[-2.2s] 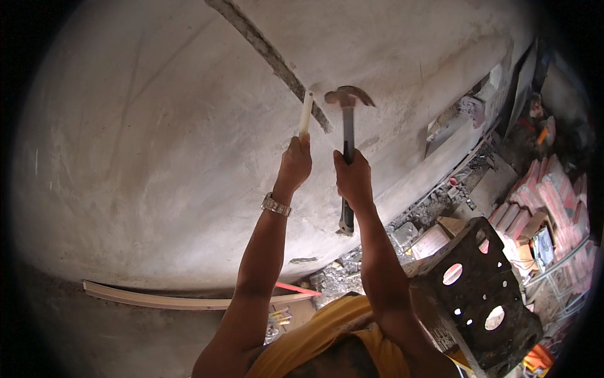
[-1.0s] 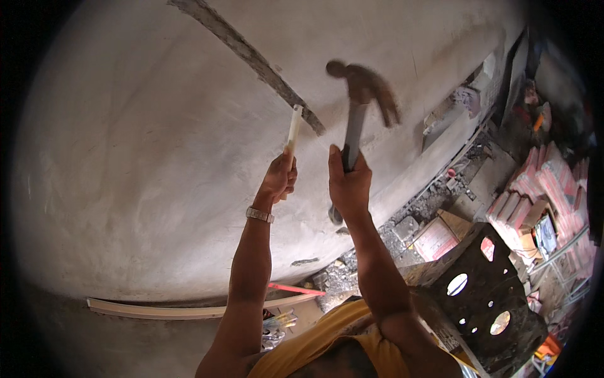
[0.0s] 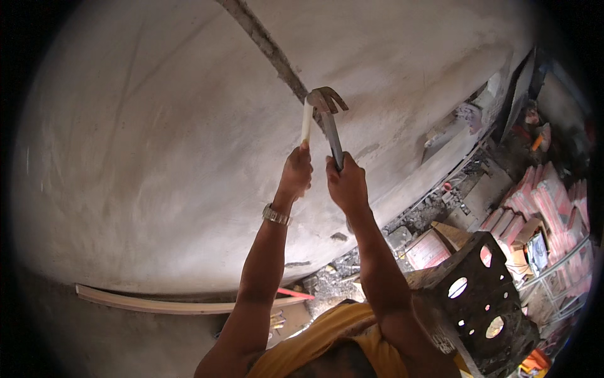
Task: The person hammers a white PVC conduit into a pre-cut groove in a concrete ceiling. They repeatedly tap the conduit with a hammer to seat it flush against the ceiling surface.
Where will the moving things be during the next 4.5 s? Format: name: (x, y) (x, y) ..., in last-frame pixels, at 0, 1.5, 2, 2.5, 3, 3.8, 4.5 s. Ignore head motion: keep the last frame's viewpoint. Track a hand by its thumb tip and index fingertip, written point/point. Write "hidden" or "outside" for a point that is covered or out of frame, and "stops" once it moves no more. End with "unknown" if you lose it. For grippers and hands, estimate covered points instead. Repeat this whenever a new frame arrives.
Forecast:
claw hammer with black handle: (336, 149) (337, 143) (362, 204) (342, 141) (350, 184) (389, 168) (342, 139)
short white PVC pipe: (306, 130) (312, 125) (313, 126) (319, 123) (318, 124) (317, 126) (321, 123)
left hand: (306, 144)/(309, 163) (309, 137)/(314, 157) (316, 142)/(314, 153) (326, 140)/(325, 148) (346, 225)/(346, 216) (321, 141)/(317, 147) (324, 141)/(320, 147)
right hand: (329, 157)/(337, 166) (336, 147)/(342, 154) (346, 212)/(348, 221) (337, 158)/(336, 161) (340, 190)/(347, 198) (362, 190)/(367, 196) (339, 150)/(346, 162)

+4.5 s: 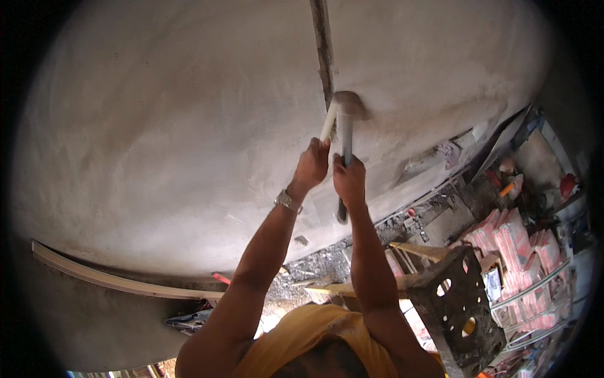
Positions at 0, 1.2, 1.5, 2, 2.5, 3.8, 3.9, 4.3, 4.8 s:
claw hammer with black handle: (346, 146) (365, 185) (360, 205) (361, 205) (367, 162) (341, 150) (344, 156) (342, 150) (383, 154)
short white PVC pipe: (327, 128) (325, 124) (325, 161) (315, 130) (317, 129) (313, 126) stops
left hand: (325, 144)/(319, 149) (325, 139)/(323, 153) (324, 170)/(313, 171) (316, 148)/(307, 153) (315, 150)/(305, 151) (314, 141)/(306, 145) (313, 140)/(305, 146) (310, 140)/(304, 149) (310, 139)/(303, 151)
right hand: (342, 155)/(345, 167) (343, 197)/(349, 206) (340, 215)/(347, 217) (350, 214)/(349, 213) (349, 163)/(336, 174) (343, 153)/(333, 168) (342, 155)/(333, 172) (340, 148)/(333, 166) (362, 151)/(346, 168)

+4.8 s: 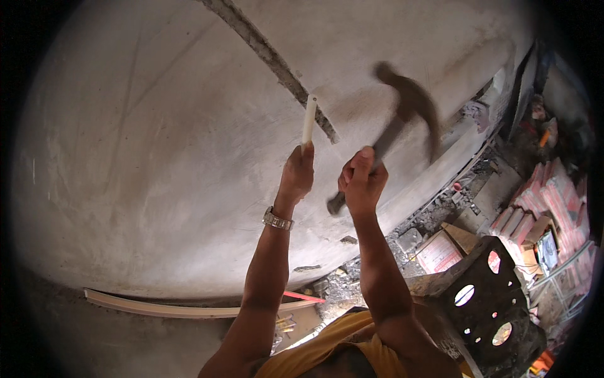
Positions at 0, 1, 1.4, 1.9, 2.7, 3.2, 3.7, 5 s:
claw hammer with black handle: (384, 142) (333, 160) (372, 170) (396, 188) (361, 148) (373, 135) (395, 150) (363, 140)
short white PVC pipe: (308, 129) (308, 124) (322, 129) (332, 124) (340, 124) (337, 119) (336, 115) (342, 117)
left hand: (310, 144)/(310, 158) (305, 139)/(312, 164) (320, 146)/(318, 160) (331, 141)/(337, 153) (340, 138)/(355, 147) stops
right hand: (358, 145)/(349, 167) (354, 146)/(330, 165) (383, 168)/(355, 189) (365, 182)/(368, 193) (352, 154)/(362, 166) (361, 149)/(366, 163) (356, 147)/(359, 159) (358, 151)/(367, 161)

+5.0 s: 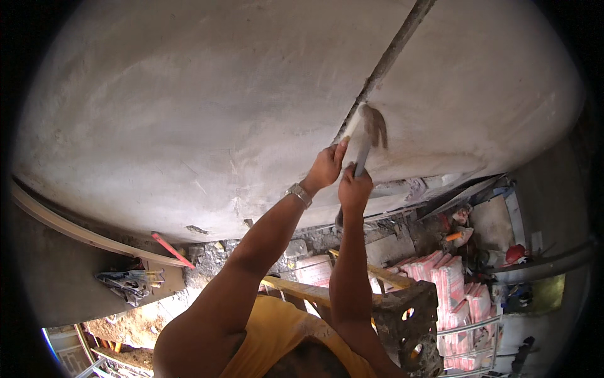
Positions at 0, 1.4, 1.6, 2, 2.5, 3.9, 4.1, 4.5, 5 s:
claw hammer with black handle: (361, 161) (364, 189) (359, 213) (365, 222) (404, 221) (376, 197) (370, 206) (385, 206) (375, 189)
short white PVC pipe: (351, 129) (362, 131) (348, 148) (341, 122) (343, 125) (348, 139) (344, 123) (344, 127) (338, 129)
left hand: (343, 142)/(339, 161) (356, 146)/(344, 159) (340, 161)/(331, 166) (332, 139)/(326, 142) (334, 139)/(325, 142) (340, 154)/(331, 155) (336, 142)/(325, 143) (336, 144)/(325, 146) (329, 143)/(319, 144)
right hand: (353, 166)/(351, 177) (342, 186)/(337, 196) (339, 214)/(338, 221) (346, 221)/(348, 226) (381, 198)/(372, 207) (351, 192)/(347, 207) (348, 203)/(347, 216) (362, 190)/(357, 205) (354, 167)/(342, 178)

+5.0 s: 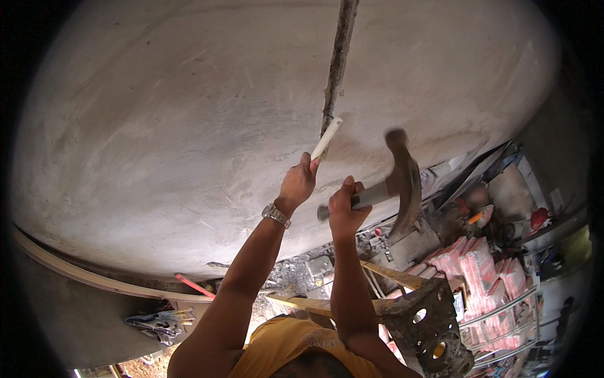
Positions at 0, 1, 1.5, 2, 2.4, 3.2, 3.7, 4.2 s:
claw hammer with black handle: (370, 196) (351, 211) (336, 167) (406, 185) (388, 166) (346, 221) (345, 216) (326, 174)
short white PVC pipe: (323, 144) (315, 139) (320, 136) (326, 129) (323, 130) (306, 193) (305, 139) (304, 134)
left hand: (317, 160)/(309, 163) (312, 157)/(305, 161) (318, 153)/(311, 160) (326, 149)/(321, 161) (326, 149)/(322, 161) (302, 204)/(294, 205) (301, 160)/(290, 161) (299, 155)/(289, 157)
right hand: (344, 179)/(335, 192) (329, 178)/(328, 192) (328, 170)/(328, 186) (380, 182)/(359, 170) (373, 163)/(349, 176) (347, 222)/(330, 235) (334, 216)/(324, 230) (316, 172)/(309, 189)

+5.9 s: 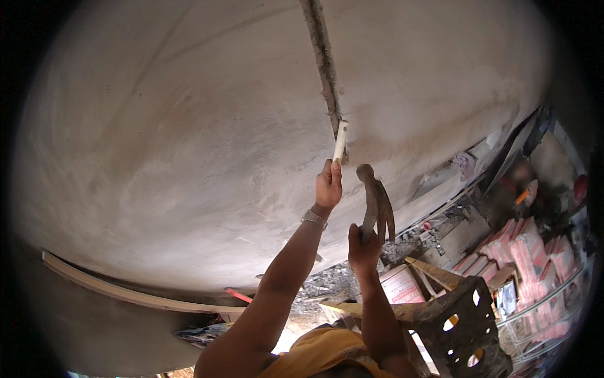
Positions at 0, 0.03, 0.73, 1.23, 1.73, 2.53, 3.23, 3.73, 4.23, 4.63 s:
claw hammer with black handle: (368, 223) (369, 224) (366, 212) (363, 257) (353, 283) (323, 309) (328, 310) (342, 295) (360, 246) (376, 234)
short white PVC pipe: (340, 146) (340, 146) (342, 146) (339, 257) (290, 294) (303, 266) (317, 272) (304, 264) (317, 164) (333, 164)
left hand: (335, 164)/(338, 173) (337, 163)/(339, 172) (338, 161)/(345, 171) (335, 273)/(333, 267) (295, 301)/(293, 306) (304, 274)/(306, 270) (319, 285)/(321, 285) (306, 273)/(302, 273) (304, 180)/(301, 172) (331, 181)/(341, 179)
right hand: (352, 224)/(355, 238) (353, 224)/(356, 238) (345, 191)/(351, 195) (353, 264)/(357, 270) (347, 291)/(354, 286) (330, 327)/(332, 308) (332, 324)/(335, 313) (338, 312)/(344, 305) (342, 251)/(344, 252) (359, 241)/(363, 244)

